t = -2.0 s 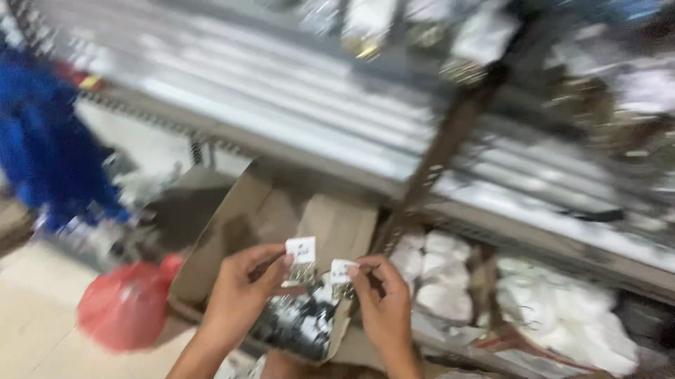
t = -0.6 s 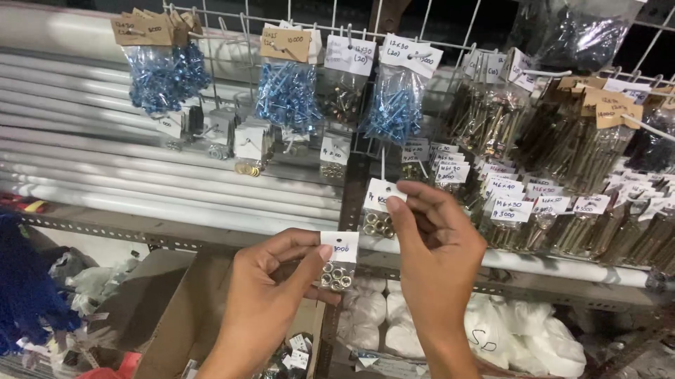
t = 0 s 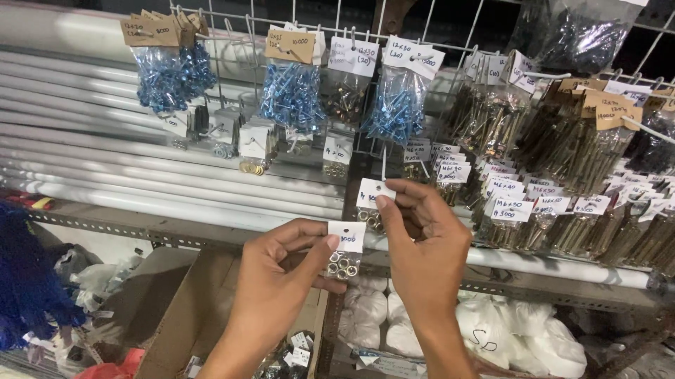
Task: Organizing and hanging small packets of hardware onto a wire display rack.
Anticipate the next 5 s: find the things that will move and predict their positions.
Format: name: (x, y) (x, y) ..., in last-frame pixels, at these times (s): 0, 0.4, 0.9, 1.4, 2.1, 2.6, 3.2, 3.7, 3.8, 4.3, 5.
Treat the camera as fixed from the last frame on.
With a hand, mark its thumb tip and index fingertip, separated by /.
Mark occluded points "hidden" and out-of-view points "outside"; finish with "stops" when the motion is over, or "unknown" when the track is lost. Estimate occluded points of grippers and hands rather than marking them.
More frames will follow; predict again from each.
small packet of nuts with white label: (373, 205) (380, 199) (376, 183) (385, 168) stops
small packet of nuts with white label: (344, 251) (344, 250) (356, 226) (378, 206) (381, 193) (382, 167) (384, 169) hidden hidden hidden hidden
left hand: (335, 239)/(335, 242) (334, 239)/(332, 238) (344, 217)/(350, 213) (373, 185)/(374, 189) (369, 192)/(375, 175) (359, 207)/(376, 173) (360, 219)/(370, 160) (384, 130)/(371, 84) (388, 110)/(374, 82) (393, 88)/(368, 59) (350, 124)/(333, 79)
right hand: (382, 199)/(386, 186) (390, 194)/(395, 178) (389, 184)/(388, 166) (398, 188)/(393, 188) (398, 197)/(394, 182) (388, 192)/(388, 154) (391, 212)/(397, 157) (398, 143)/(392, 92) (387, 138)/(383, 92) (383, 125)/(390, 81) (374, 122)/(388, 71)

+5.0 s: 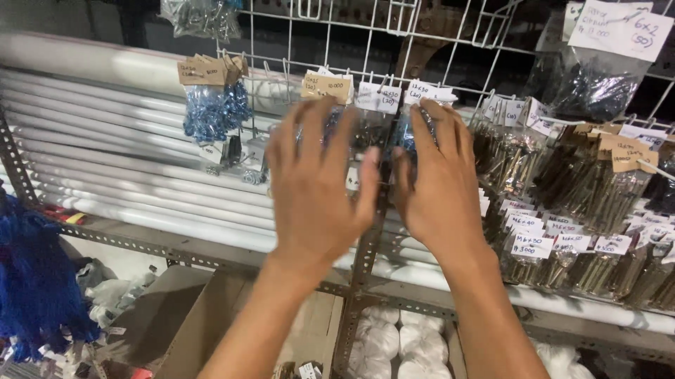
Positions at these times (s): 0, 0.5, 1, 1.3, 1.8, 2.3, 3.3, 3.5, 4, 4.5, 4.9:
left hand: (377, 152)/(364, 113) (378, 157)/(362, 122) (474, 192)/(445, 143) (459, 206)/(439, 159) (492, 179)/(504, 125) (365, 181)/(357, 118) outside/(198, 351) outside/(203, 362) outside/(217, 373) outside outside/(231, 369)
right hand: (397, 151)/(410, 105) (517, 173)/(520, 137) (553, 171)/(546, 143) (630, 82)/(614, 58) (539, 123)/(541, 73) (407, 203)/(412, 151) (272, 377)/(268, 350) (272, 376)/(271, 353) (271, 371)/(264, 361) (253, 376)/(249, 362) (254, 375)/(251, 369)

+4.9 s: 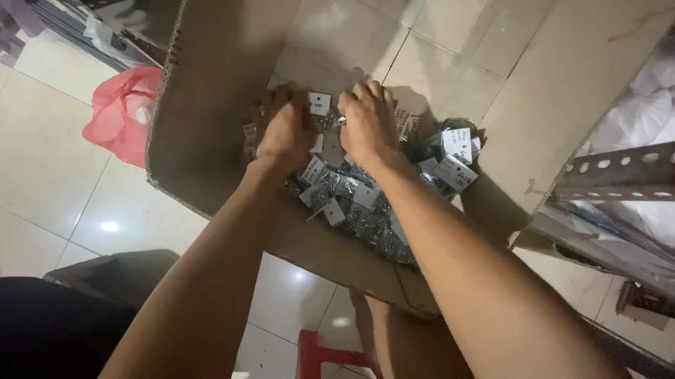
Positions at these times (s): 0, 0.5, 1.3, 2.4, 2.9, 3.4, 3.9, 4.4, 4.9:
left hand: (315, 129)/(310, 102) (319, 129)/(303, 115) unknown
right hand: (349, 120)/(345, 111) (370, 110)/(371, 102) unknown

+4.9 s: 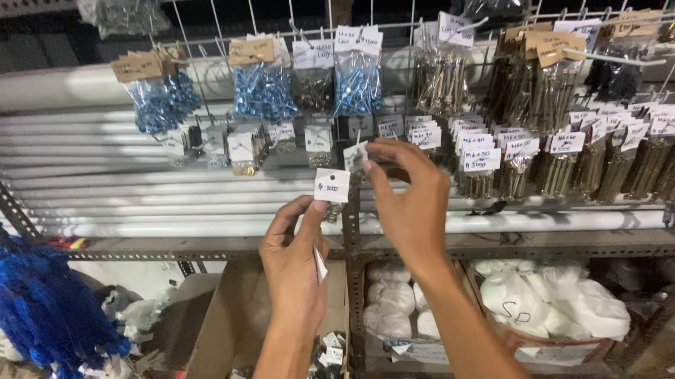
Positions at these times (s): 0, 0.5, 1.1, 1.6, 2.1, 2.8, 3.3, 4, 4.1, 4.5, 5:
small packet of nuts with white price tag: (354, 166) (356, 150) hidden hidden hidden hidden hidden hidden hidden hidden hidden
small packet of nuts marked Rp 3000: (331, 195) (353, 178) (355, 174) (362, 150) (358, 142) (358, 142) (358, 142) (358, 142) (358, 142) hidden hidden
small packet of nuts with white card: (321, 263) (337, 250) (341, 241) (343, 232) (344, 225) (329, 232) (346, 188) (354, 174) (359, 173) (357, 159) (359, 142)
left hand: (320, 203)/(316, 201) (337, 189)/(327, 174) (353, 195)/(346, 158) (352, 183)/(355, 147) (317, 178)/(318, 161) (323, 232)/(331, 229) (339, 181)/(342, 181) (340, 178)/(332, 157) (332, 185)/(332, 156) (333, 186)/(341, 153) (349, 165)/(350, 129)
right hand: (368, 166)/(366, 148) (364, 171)/(368, 160) (369, 167)/(365, 152) (366, 179)/(363, 136) (353, 208)/(345, 203) (344, 221)/(334, 211) (362, 199)/(362, 183) (370, 184)/(367, 157) (379, 189)/(375, 157) (374, 194)/(368, 150) (368, 171)/(365, 129)

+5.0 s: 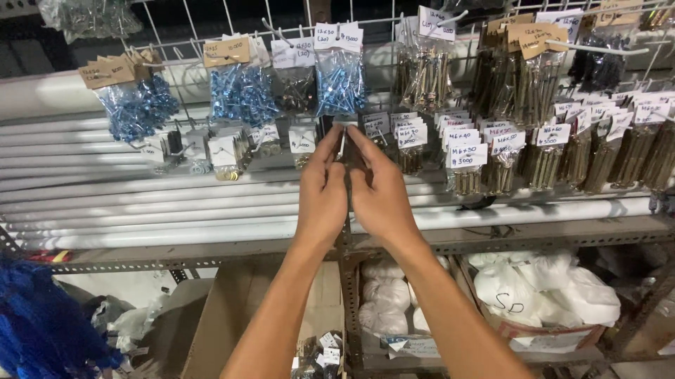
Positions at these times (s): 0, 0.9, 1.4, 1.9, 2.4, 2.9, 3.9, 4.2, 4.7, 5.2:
packet of silver nails with white label: hidden hidden hidden hidden hidden hidden hidden (253, 374) (253, 368) (245, 361)
packet of silver nails with white label: hidden hidden hidden hidden hidden hidden (272, 355) (266, 357) (250, 334) (258, 332)
left hand: (336, 163)/(336, 126) (262, 229)/(266, 193) (222, 336)/(222, 334) (221, 353)/(224, 358) (228, 358)/(225, 363) outside (278, 361)/(275, 346) (260, 363)/(253, 362) (255, 370)/(246, 365) (247, 373)/(234, 367)
right hand: (355, 169)/(350, 126) (341, 219)/(335, 187) (276, 302)/(276, 291) (275, 343)/(273, 338) (284, 341)/(282, 342) (284, 342)/(283, 344) (276, 361)/(268, 344) (270, 358)/(263, 352) (252, 342)/(253, 338) (265, 340)/(256, 340)

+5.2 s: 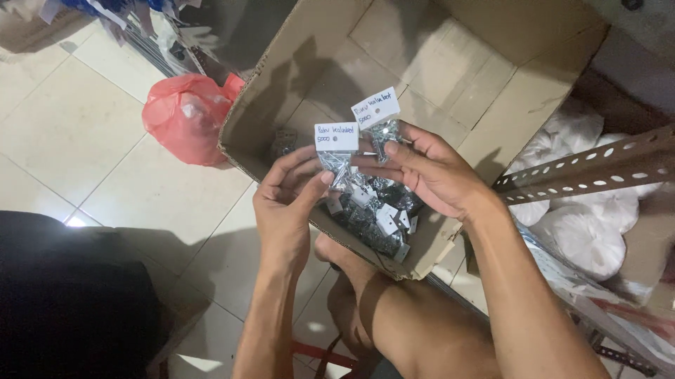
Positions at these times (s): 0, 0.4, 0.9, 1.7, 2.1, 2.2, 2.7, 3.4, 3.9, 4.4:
packet of silver nails with white label: (336, 153) (335, 152) (330, 154) (415, 103) hidden hidden hidden hidden hidden hidden
packet of silver nails with white label: (381, 123) (386, 123) (398, 125) hidden hidden hidden hidden hidden hidden hidden
left hand: (334, 175)/(315, 147) (335, 177)/(316, 150) (330, 181)/(316, 155) (395, 219)/(412, 76) unknown
right hand: (387, 147)/(368, 130) (390, 146)/(370, 129) (400, 146)/(380, 123) unknown

